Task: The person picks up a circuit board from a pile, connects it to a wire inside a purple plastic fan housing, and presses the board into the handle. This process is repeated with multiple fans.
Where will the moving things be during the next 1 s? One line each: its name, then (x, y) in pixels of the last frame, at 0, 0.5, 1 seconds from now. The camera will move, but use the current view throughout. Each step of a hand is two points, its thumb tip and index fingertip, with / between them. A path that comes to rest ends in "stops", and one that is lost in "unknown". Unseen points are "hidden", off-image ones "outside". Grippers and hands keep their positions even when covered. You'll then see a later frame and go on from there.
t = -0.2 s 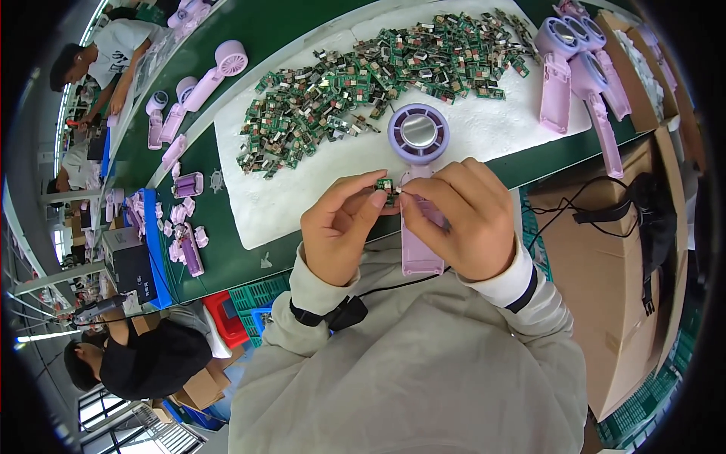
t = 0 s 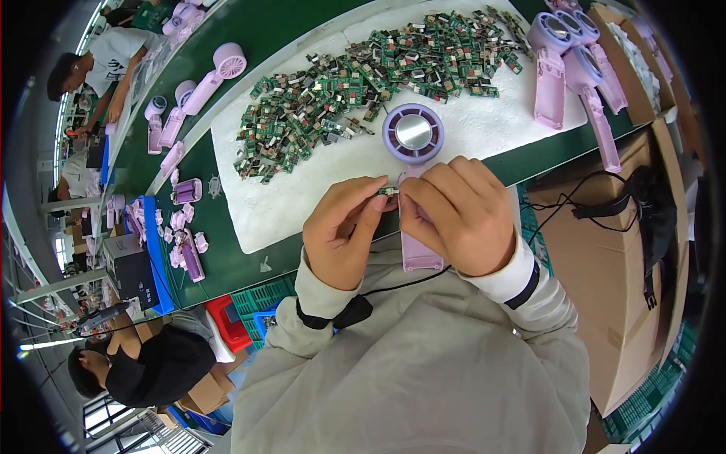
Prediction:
small green circuit board: (387, 192) (393, 193) (387, 207)
left hand: (379, 205)/(382, 177) (382, 213)/(387, 187) (403, 241)/(372, 166)

